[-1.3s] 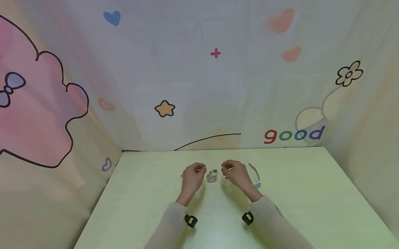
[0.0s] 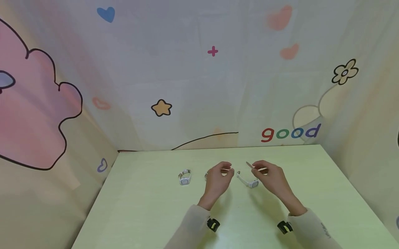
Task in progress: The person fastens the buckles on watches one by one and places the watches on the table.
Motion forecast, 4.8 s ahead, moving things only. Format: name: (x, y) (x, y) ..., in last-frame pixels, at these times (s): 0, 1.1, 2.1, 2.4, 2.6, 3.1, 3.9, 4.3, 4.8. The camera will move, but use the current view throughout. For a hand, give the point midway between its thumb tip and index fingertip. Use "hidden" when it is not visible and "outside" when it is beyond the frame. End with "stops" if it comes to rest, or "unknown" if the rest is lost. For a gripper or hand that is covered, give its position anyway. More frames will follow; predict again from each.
white strap wristwatch: (252, 183) (252, 183) (252, 183) (252, 184) (251, 184) (252, 186) (246, 182) (243, 180) (237, 181)
left hand: (232, 164) (239, 169) (238, 173) (237, 172) (236, 171) (237, 170) (234, 162) (231, 161) (225, 161)
right hand: (251, 165) (257, 164) (255, 169) (256, 170) (256, 171) (257, 172) (251, 160) (249, 158) (244, 160)

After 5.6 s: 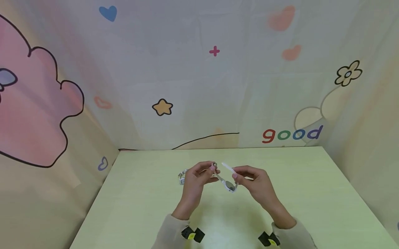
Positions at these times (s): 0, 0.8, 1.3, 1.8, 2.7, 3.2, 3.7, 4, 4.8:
white strap wristwatch: (229, 185) (226, 190) (220, 191) (220, 190) (221, 188) (222, 188) (219, 188) stops
left hand: (217, 163) (221, 169) (217, 167) (219, 169) (220, 171) (220, 171) (220, 172) (221, 173) (223, 174)
right hand: (233, 170) (228, 173) (224, 177) (223, 177) (224, 176) (223, 176) (225, 175) (224, 175) (224, 171)

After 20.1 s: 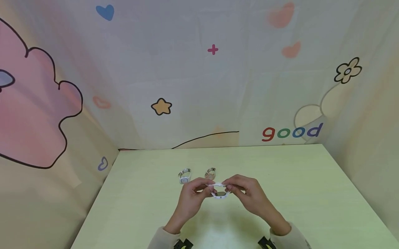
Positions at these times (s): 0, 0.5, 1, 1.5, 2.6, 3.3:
white strap wristwatch: (220, 193) (222, 190) (231, 187) (239, 182) (244, 179) (246, 179)
left hand: (216, 181) (217, 177) (226, 174) (233, 167) (238, 167) (239, 169)
right hand: (226, 182) (227, 176) (235, 172) (243, 166) (248, 165) (248, 168)

